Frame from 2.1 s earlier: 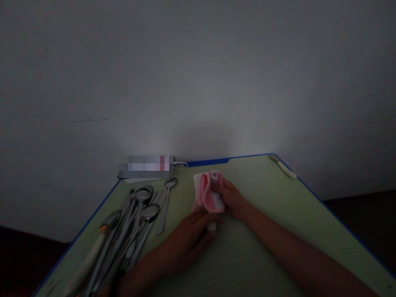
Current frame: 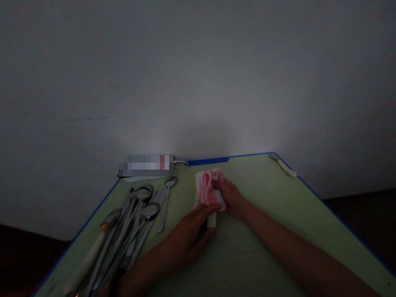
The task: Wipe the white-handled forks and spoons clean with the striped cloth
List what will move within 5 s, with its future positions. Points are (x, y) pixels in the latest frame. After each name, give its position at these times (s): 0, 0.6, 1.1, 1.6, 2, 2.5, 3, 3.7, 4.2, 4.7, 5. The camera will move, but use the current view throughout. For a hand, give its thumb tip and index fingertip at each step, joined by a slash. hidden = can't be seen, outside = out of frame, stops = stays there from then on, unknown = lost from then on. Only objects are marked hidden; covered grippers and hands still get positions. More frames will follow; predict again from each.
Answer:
pink and white striped cloth: (209, 189) (212, 185) (209, 187) (209, 189) (210, 183) (211, 180) (209, 190) (212, 179) (211, 182) stops
white-handled fork: (212, 216) (211, 214) (213, 214) (212, 215) (210, 213) (199, 194) (194, 194) (207, 201) (205, 206) stops
left hand: (211, 232)/(220, 207) (211, 228)/(220, 206) (211, 232)/(217, 204) (211, 231)/(217, 205) (209, 225)/(216, 205) (188, 205)/(189, 197) (189, 198)/(193, 195) (205, 210)/(208, 223) (205, 213)/(210, 217) stops
right hand: (211, 182)/(209, 182) (219, 172)/(210, 175) (213, 175)/(208, 179) (211, 180)/(208, 178) (216, 172)/(209, 174) (221, 174)/(211, 173) (214, 189)/(211, 183) (218, 172)/(212, 171) (214, 178)/(210, 175) stops

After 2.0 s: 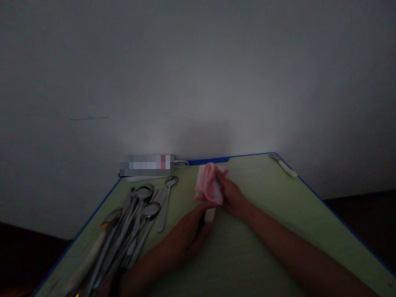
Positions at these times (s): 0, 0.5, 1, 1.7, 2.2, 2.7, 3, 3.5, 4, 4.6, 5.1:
pink and white striped cloth: (210, 183) (212, 179) (210, 189) (212, 179) (211, 181) (210, 183) (210, 183) (206, 181) (206, 181) (208, 181) (219, 186)
white-handled fork: (210, 212) (200, 193) (194, 193) (207, 201) (205, 205) (205, 206) (205, 206) (204, 203) (205, 204) (205, 203) (207, 193)
left hand: (210, 224)/(217, 205) (189, 204)/(190, 197) (189, 198)/(194, 194) (205, 209)/(208, 222) (205, 212)/(210, 217) (205, 213)/(211, 217) (206, 212)/(210, 218) (205, 209)/(209, 214) (207, 211)/(210, 214) (206, 210)/(210, 218) (203, 207)/(207, 215)
right hand: (217, 172)/(210, 173) (221, 173)/(211, 172) (215, 188)/(212, 183) (218, 172)/(213, 171) (215, 177)/(210, 175) (215, 175)/(211, 177) (215, 175)/(211, 177) (215, 177)/(212, 178) (215, 177)/(211, 179) (221, 169)/(210, 170) (220, 176)/(214, 180)

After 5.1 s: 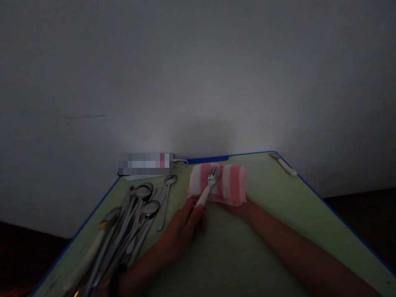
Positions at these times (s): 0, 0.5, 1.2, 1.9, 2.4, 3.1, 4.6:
pink and white striped cloth: (218, 184) (206, 186) (218, 171) (212, 171) (212, 171) (216, 177) (209, 182)
white-handled fork: (206, 191) (203, 210) (209, 196) (205, 190) (208, 195) (196, 187) (202, 202)
left hand: (202, 206)/(206, 213) (208, 213)/(205, 226) (205, 209)/(207, 223) (203, 205)/(206, 212) (206, 210)/(209, 215) (196, 203)/(201, 201) (204, 210)/(208, 210)
right hand: (220, 175)/(214, 178) (210, 179)/(207, 181) (229, 167)/(221, 164) (227, 165)/(215, 163) (228, 164)/(216, 164) (228, 165)/(214, 165) (209, 184)/(207, 180)

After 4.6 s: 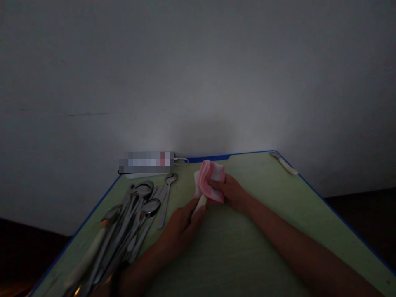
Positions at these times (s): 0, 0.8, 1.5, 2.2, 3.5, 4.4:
white-handled fork: (202, 200) (204, 200) (203, 200) (206, 197) (205, 196) (205, 189)
left hand: (204, 209)/(208, 209) (205, 210)/(209, 213) (203, 209)/(206, 217) (206, 209)/(211, 210) (203, 208)/(206, 215) (203, 206)/(205, 212)
right hand: (210, 183)/(208, 179) (209, 183)/(207, 181) (210, 186)/(207, 181) (220, 166)/(211, 173) (217, 171)/(213, 174) unknown

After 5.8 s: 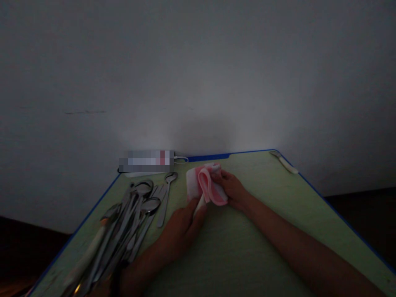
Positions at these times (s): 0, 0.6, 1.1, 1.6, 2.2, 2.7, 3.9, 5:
pink and white striped cloth: (207, 184) (212, 175) (208, 182) (209, 186) (209, 185) (212, 180) (222, 175) (221, 174)
white-handled fork: (202, 202) (201, 185) (200, 197) (203, 206) (203, 206) (206, 199) (198, 182) (199, 149)
left hand: (205, 208)/(209, 206) (201, 202)/(203, 210) (204, 205)/(207, 209) (208, 212)/(208, 207) (207, 210)/(209, 212) (207, 210)/(208, 219) (198, 201)/(205, 196) (207, 144)/(206, 127)
right hand: (212, 176)/(209, 174) (224, 165)/(216, 166) (220, 166)/(210, 168) (216, 171)/(210, 172) (211, 177)/(208, 178) (219, 171)/(213, 178) (232, 164)/(222, 164) (231, 162)/(223, 159)

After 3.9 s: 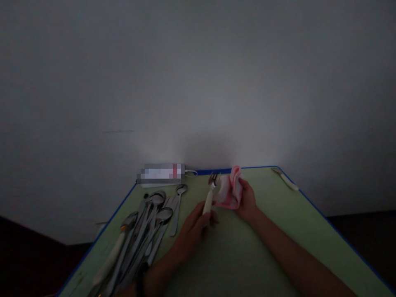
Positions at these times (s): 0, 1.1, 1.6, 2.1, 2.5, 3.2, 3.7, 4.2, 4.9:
pink and white striped cloth: (230, 189) (228, 188) (233, 192) (222, 216) (225, 222) (249, 212) (245, 216) (236, 206) (247, 212)
white-handled fork: (210, 195) (213, 166) (222, 198) (223, 204) (226, 198) (232, 184) hidden hidden (227, 181)
left hand: (210, 212)/(216, 208) (220, 163)/(219, 148) (220, 185)/(224, 186) (217, 191)/(212, 196) (214, 197)/(207, 206) (225, 177)/(216, 192) (233, 184)/(229, 201) (229, 170)/(215, 189) (223, 165)/(213, 184)
right hand: (238, 179)/(229, 179) (237, 177)/(230, 174) (235, 178)/(223, 181) (221, 205)/(217, 207) (215, 204)/(215, 213) (242, 199)/(243, 203) (230, 191)/(228, 197) (228, 185)/(228, 192) (234, 184)/(231, 198)

